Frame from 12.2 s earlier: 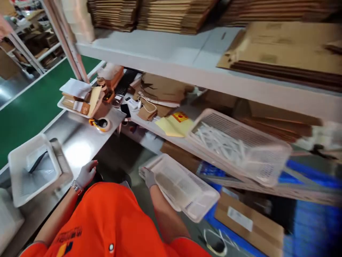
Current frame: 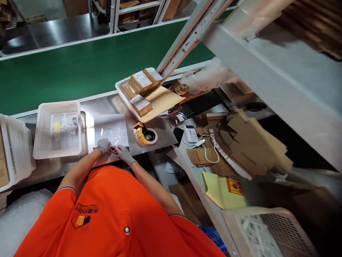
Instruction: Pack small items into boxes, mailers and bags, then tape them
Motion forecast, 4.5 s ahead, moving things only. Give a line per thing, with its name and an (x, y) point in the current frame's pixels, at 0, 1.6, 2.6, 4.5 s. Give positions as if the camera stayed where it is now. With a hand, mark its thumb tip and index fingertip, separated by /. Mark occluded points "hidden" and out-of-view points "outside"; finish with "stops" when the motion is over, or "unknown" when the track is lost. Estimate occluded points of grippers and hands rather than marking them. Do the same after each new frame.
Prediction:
glossy plastic bag with black item: (110, 133) (112, 135) (113, 136) (102, 132)
left hand: (111, 146)/(109, 147) (111, 151)/(113, 148) (104, 157)/(108, 151) (103, 159)/(103, 147)
right hand: (116, 148)/(115, 150) (126, 146)/(125, 146) (107, 159)/(105, 159) unknown

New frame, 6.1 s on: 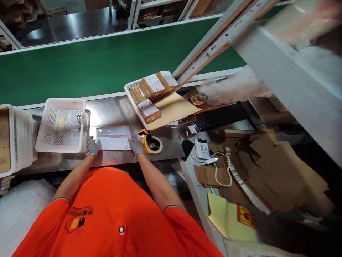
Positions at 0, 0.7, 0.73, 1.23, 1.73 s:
left hand: (98, 140)/(98, 140) (115, 148)/(114, 139) (115, 148)/(114, 139) (107, 150)/(103, 139) (84, 126)/(85, 125)
right hand: (129, 139)/(129, 142) (124, 141)/(125, 136) (123, 141)/(123, 136) (126, 142)/(129, 135) (122, 140)/(126, 135)

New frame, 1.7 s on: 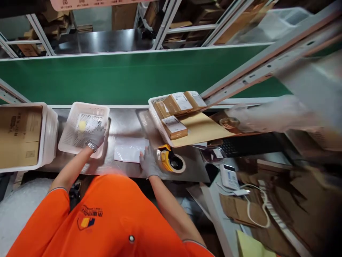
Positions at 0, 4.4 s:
glossy plastic bag with black item: (131, 150) (163, 165)
white printed label: (94, 128) (173, 182)
left hand: (104, 132)/(105, 131) (177, 188)/(170, 188)

